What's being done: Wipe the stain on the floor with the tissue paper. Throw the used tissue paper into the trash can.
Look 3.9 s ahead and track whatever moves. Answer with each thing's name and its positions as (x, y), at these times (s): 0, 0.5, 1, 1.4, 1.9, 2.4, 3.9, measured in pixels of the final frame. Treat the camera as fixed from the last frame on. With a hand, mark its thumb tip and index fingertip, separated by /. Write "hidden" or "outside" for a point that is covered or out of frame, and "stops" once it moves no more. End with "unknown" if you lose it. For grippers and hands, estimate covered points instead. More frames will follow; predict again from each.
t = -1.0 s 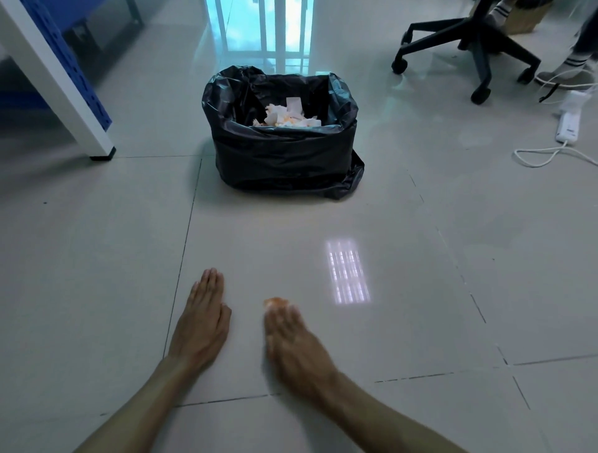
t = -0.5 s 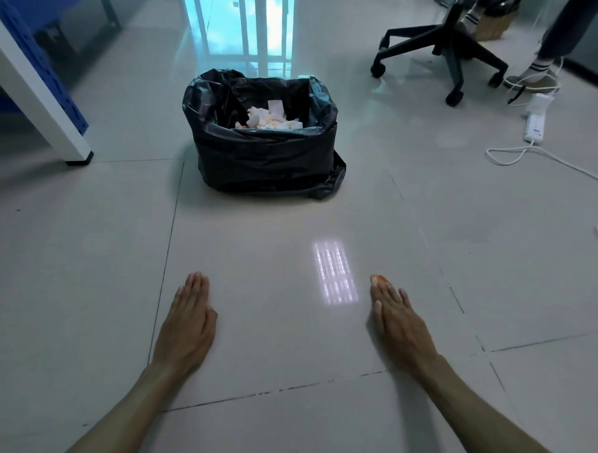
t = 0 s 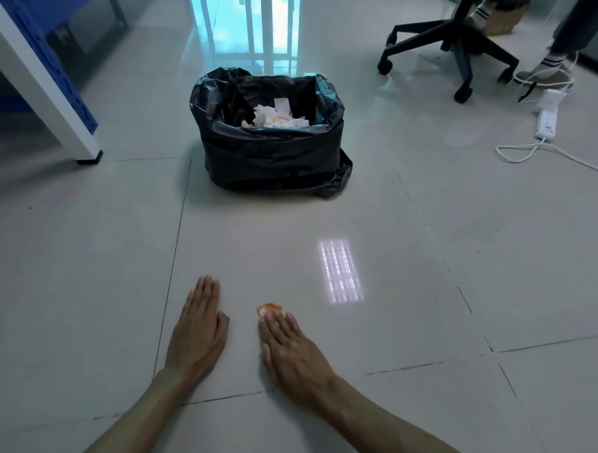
orange-stained tissue paper: (270, 310) (375, 248) (248, 256) (323, 211) (307, 243) (303, 234) (289, 106)
left hand: (221, 311)/(211, 278) (221, 309)/(217, 280) (220, 264)/(209, 243) (220, 270)/(210, 245) (222, 270)/(209, 246) (222, 266)/(210, 246) (264, 170)/(252, 140)
right hand: (268, 341)/(267, 322) (372, 265)/(376, 241) (249, 280)/(246, 256) (322, 227)/(324, 203) (307, 255)/(306, 245) (316, 253)/(302, 226) (290, 116)/(286, 108)

